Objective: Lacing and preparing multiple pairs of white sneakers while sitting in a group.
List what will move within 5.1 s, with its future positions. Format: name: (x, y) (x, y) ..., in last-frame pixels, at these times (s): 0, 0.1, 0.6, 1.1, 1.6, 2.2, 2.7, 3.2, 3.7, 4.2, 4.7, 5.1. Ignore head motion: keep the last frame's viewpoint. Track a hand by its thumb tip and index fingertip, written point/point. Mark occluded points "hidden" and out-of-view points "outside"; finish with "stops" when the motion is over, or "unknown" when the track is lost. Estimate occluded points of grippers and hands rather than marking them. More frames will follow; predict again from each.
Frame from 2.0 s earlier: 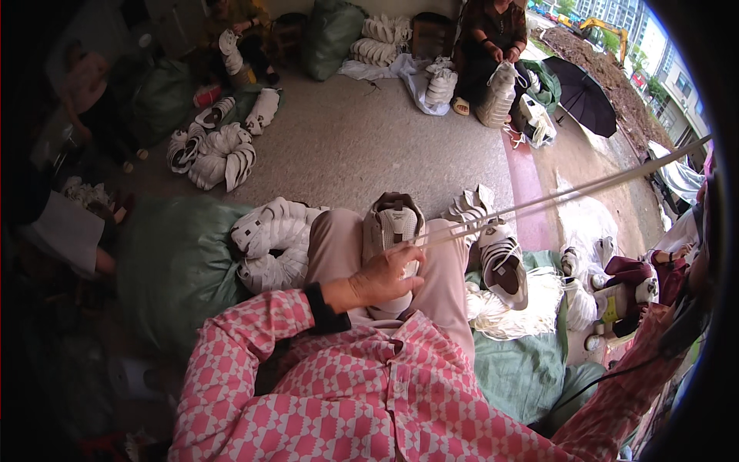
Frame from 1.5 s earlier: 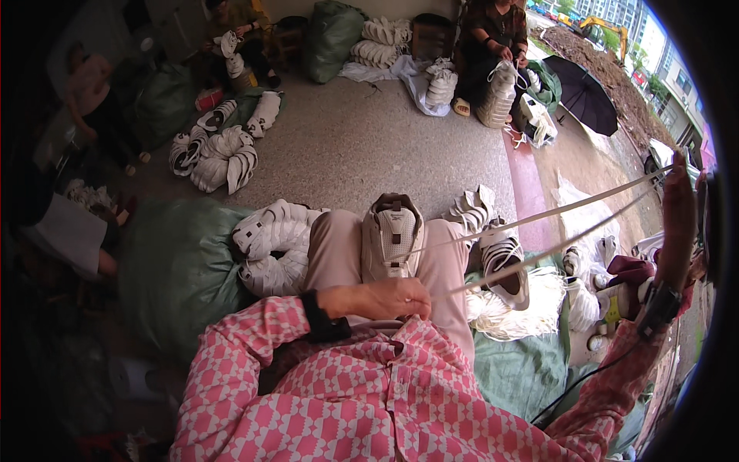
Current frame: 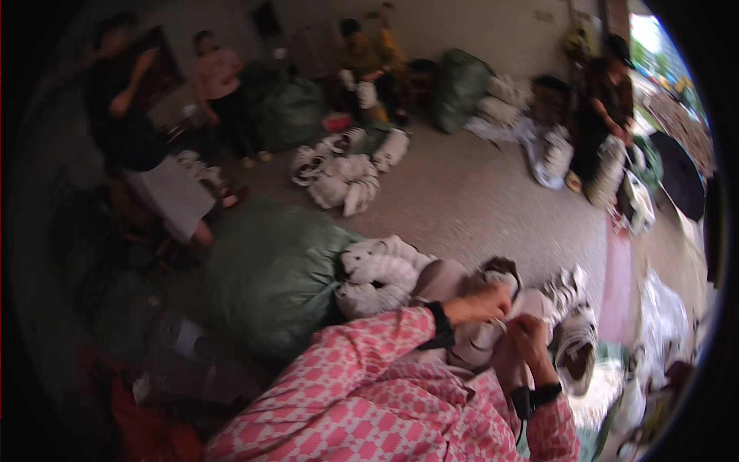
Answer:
white shoelace: (503, 323) (497, 323) (510, 305) (485, 312) (466, 295) (482, 301) (489, 306) (478, 291) (466, 298) (433, 285) (458, 302) (480, 312)
left hand: (501, 316)/(501, 314) (501, 316)/(503, 314) (500, 314)/(500, 311) (488, 279)/(486, 277) (400, 236)/(397, 229) (468, 306)/(458, 310) (478, 298)/(479, 289) (447, 262)/(444, 256) (442, 292)/(449, 296) (285, 207)/(294, 201) (238, 191)/(249, 184) (445, 276)/(448, 278)
right hand: (511, 325)/(509, 327) (509, 322)/(507, 324) (509, 320)/(511, 303) (505, 312)/(510, 303) (514, 310)/(516, 303) (517, 320)/(513, 322) (519, 317)/(513, 318) (510, 315)/(505, 315) (494, 302)/(496, 298) (522, 292)/(521, 288) (630, 362)/(628, 359) (535, 324)/(530, 327)

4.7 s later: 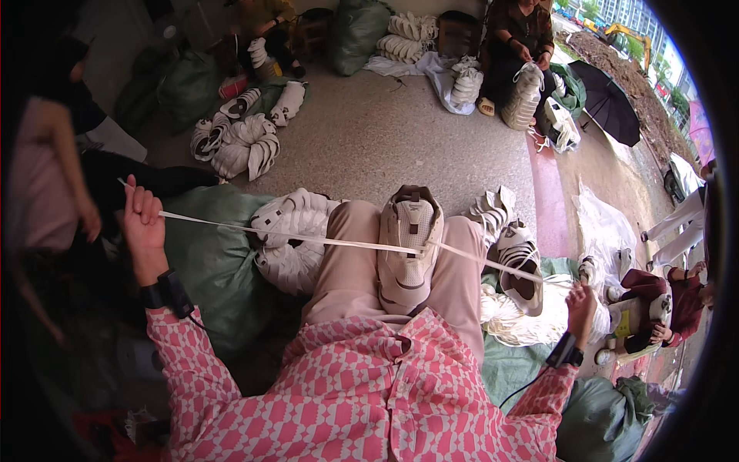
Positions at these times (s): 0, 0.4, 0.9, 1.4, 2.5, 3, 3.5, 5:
white sneaker with brown collar: (409, 248) (409, 248) (409, 250) (413, 251) (416, 262) (414, 255) stops
white shoelace: (375, 246) (407, 252) (403, 251) (410, 252) (400, 259) (432, 250) (440, 243) (433, 248)
left hand: (134, 181)/(142, 170) (360, 220)/(365, 222) (390, 248)/(384, 249) (402, 241)/(401, 237) (401, 249)/(406, 241) (415, 256)/(410, 243) (420, 259)/(415, 252) (434, 263)/(419, 250)
right hand: (587, 286)/(584, 283) (472, 257)/(467, 261) (429, 240)/(437, 211) (434, 254)/(439, 224) (414, 248)/(406, 243) (446, 200)/(445, 199) (471, 190)/(469, 195) (450, 207)/(446, 202)

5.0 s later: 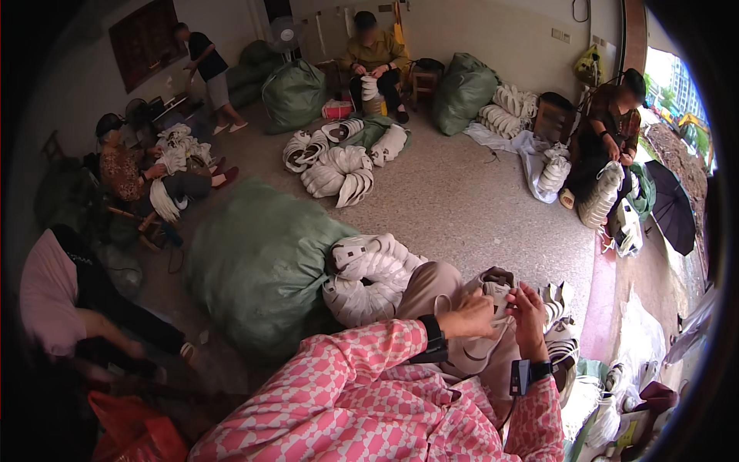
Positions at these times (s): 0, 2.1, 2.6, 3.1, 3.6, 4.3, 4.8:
white shoelace: (497, 322) (492, 314) (492, 315) (493, 315) (493, 312) (515, 310) (494, 313)
left hand: (493, 336)/(483, 321) (481, 325)/(479, 321) (483, 327)/(475, 318) (483, 327)/(477, 316) (483, 325)/(477, 314) (480, 327)/(477, 314) (470, 326)/(460, 315)

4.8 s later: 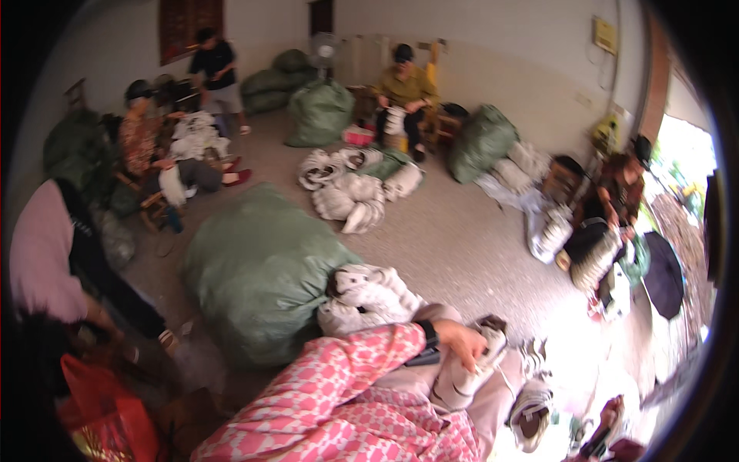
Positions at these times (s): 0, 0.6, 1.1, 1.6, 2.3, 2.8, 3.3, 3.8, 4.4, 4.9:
white sneaker with brown collar: (471, 365) (478, 369) (474, 368) (476, 368) (476, 355) (491, 363) (491, 363) (485, 364) stops
white shoelace: (494, 367) (511, 385) (504, 377) (530, 374) (539, 380) (485, 355) (485, 358) (491, 370) (498, 374) (498, 374)
left hand: (468, 372)/(461, 361) (474, 375)/(473, 370) (479, 361)/(485, 359) (496, 353)/(500, 353) (496, 391)/(509, 385) (441, 276)/(454, 269) (469, 342)/(475, 337) (498, 362)/(500, 359) (497, 364)/(502, 363) (496, 368)/(498, 366)
right hand: (619, 376)/(617, 377) (640, 417)/(638, 421) (650, 419)/(651, 422) unknown

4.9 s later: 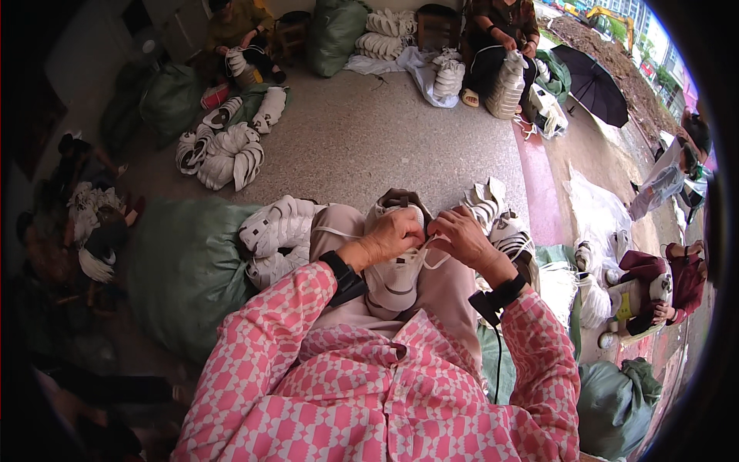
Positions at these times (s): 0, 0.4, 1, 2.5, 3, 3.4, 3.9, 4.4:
white shoelace: (425, 249) (367, 213) (399, 238) (408, 239) (389, 241) (372, 237) (369, 236) (343, 240)
left hand: (419, 243)/(420, 240) (240, 145)/(237, 143) (384, 260)/(384, 246) (400, 267)/(380, 195) (228, 211)/(237, 215) (215, 191)/(223, 194) (212, 196)/(221, 196) (178, 206)/(185, 198)
right hand: (433, 245)/(434, 233) (436, 242)/(434, 229) (419, 240)/(423, 232) (506, 205)/(501, 190) (545, 289)/(546, 287) (422, 253)/(420, 246) (438, 244)/(434, 235) (406, 247)/(409, 242)

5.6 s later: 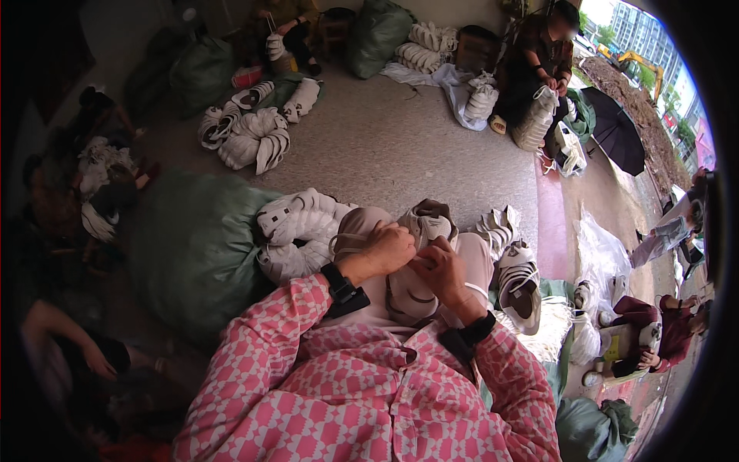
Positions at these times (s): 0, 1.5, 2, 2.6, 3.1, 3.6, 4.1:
white shoelace: (418, 256) (448, 273) (450, 269) (437, 285) (445, 257) (426, 248) (428, 255)
left hand: (412, 248)/(404, 251) (428, 262)/(423, 253) (411, 269)/(408, 256) (418, 257)/(429, 251) (430, 222)/(436, 229) (244, 183)/(255, 189) (423, 206)/(425, 210)
right hand: (413, 262)/(422, 257) (472, 215)/(463, 214) (565, 245)/(565, 238) (638, 379)/(632, 363) (454, 282)/(454, 281) (610, 301)/(606, 297) (537, 263)/(539, 250)

